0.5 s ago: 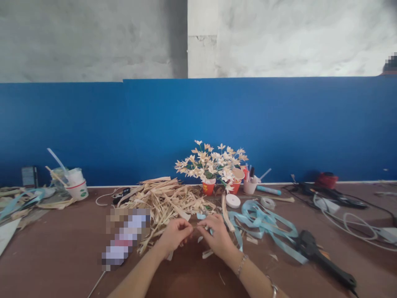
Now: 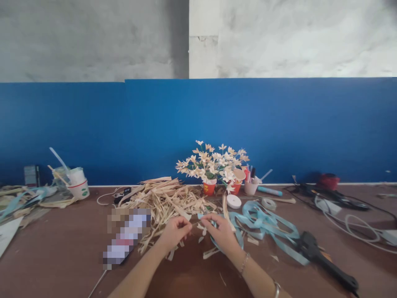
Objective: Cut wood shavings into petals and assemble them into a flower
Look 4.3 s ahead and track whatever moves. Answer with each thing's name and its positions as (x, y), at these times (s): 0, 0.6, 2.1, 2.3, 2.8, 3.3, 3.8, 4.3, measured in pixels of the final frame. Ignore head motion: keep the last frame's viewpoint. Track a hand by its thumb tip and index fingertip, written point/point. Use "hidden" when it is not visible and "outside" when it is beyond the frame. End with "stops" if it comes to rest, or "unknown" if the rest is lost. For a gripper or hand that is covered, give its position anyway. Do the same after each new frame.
left hand: (193, 226)/(191, 231) (194, 227)/(196, 229) (196, 225)/(195, 228) (195, 228)/(196, 231) (196, 226)/(196, 231) (194, 223)/(196, 225) (195, 221)/(196, 224) (199, 226)/(198, 234)
right hand: (203, 221)/(202, 224) (201, 224)/(199, 228) (202, 223)/(202, 228) (202, 224)/(202, 228) (203, 221)/(203, 228) (203, 220)/(203, 226) (196, 228)/(197, 236) (200, 225)/(197, 226)

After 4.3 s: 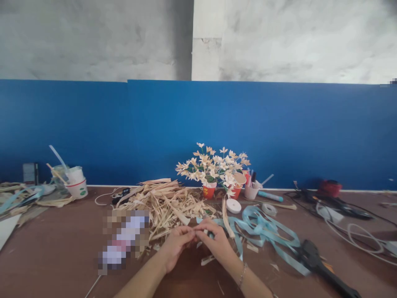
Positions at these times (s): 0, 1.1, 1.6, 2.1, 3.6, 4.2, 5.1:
small wood-shaving flower piece: (195, 232) (199, 233) (200, 234) (199, 231) (196, 234) (188, 226) (196, 231)
left hand: (197, 231)/(196, 239) (202, 237)/(201, 243) (201, 236)/(200, 240) (199, 232)/(200, 239) (194, 237)/(195, 244) (186, 226)/(188, 232) (194, 233)/(196, 238)
right hand: (198, 230)/(195, 231) (203, 224)/(207, 233) (200, 226)/(201, 235) (201, 226)/(199, 228) (198, 232)/(199, 241) (205, 222)/(205, 229) (200, 229)/(200, 236)

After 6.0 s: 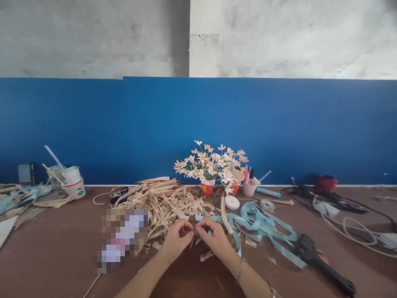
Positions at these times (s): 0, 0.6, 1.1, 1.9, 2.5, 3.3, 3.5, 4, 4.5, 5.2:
left hand: (192, 232)/(193, 234) (191, 234)/(192, 236) (191, 232)/(192, 235) (190, 232)/(192, 236) (190, 231)/(193, 235) (193, 231)/(193, 234) (193, 231)/(193, 235) (193, 231)/(192, 236) (192, 230)/(191, 236) (192, 227)/(190, 225)
right hand: (199, 228)/(198, 234) (198, 228)/(198, 234) (197, 228)/(197, 234) (196, 227)/(197, 236) (196, 224)/(199, 233) (196, 225)/(199, 233) (196, 225)/(199, 234) (196, 226)/(198, 235) (195, 225)/(198, 234) (203, 217)/(205, 224)

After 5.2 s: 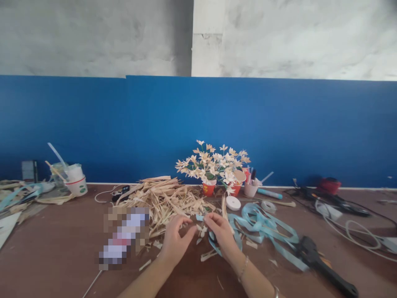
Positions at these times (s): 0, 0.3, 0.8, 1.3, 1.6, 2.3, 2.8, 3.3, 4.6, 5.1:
small wood-shaving flower piece: (195, 224) (198, 227) (200, 230) (201, 232) (200, 230) (200, 229) (198, 228) (201, 233) stops
black hot glue gun: (318, 262) (318, 262) (318, 262) (318, 262) (317, 259) (325, 238) (213, 215) (213, 220) (219, 218) (215, 219)
left hand: (193, 227)/(192, 225) (195, 230)/(196, 232) (198, 233)/(198, 236) (200, 233)/(198, 239) (199, 230)/(199, 234) (199, 229)/(198, 231) (197, 229)/(196, 234) (201, 237)/(200, 239) (197, 231)/(197, 237) (199, 234)/(200, 241)
right hand: (204, 217)/(206, 224) (201, 220)/(201, 225) (199, 223)/(203, 231) (203, 224)/(206, 231) (317, 262)/(313, 254) (297, 235)/(295, 227) (204, 223)/(204, 223) (202, 226)/(204, 228) (210, 220)/(209, 222) (206, 223)/(206, 227)

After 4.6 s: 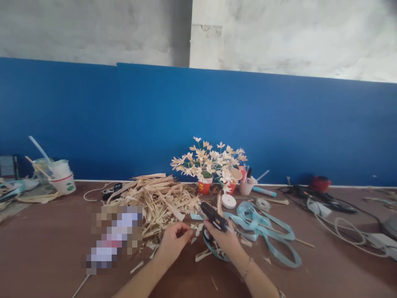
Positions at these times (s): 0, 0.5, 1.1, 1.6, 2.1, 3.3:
small wood-shaving flower piece: (194, 229) (196, 231) (185, 219) stops
black hot glue gun: (215, 218) (211, 219) (203, 230) (202, 230) (202, 231) (204, 235)
left hand: (192, 231)/(192, 237) (194, 234)/(195, 241) (183, 222)/(185, 224) (185, 222)/(186, 226) (184, 222)/(185, 225) (184, 225)/(186, 229)
right hand: (205, 220)/(205, 222) (201, 223)/(201, 226) (200, 234)/(198, 233) (201, 235)/(203, 239) (202, 236)/(205, 240) (204, 239)/(203, 238)

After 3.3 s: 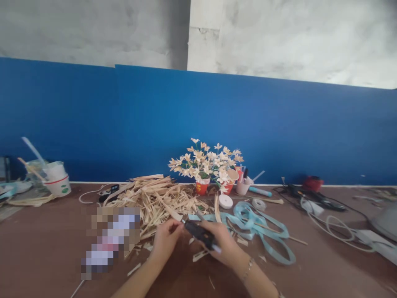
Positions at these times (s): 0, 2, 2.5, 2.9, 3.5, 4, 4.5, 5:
black hot glue gun: (200, 234) (287, 225) (289, 232) (292, 240) (295, 250) stops
right hand: (200, 239)/(200, 237) (279, 235)/(278, 227) unknown

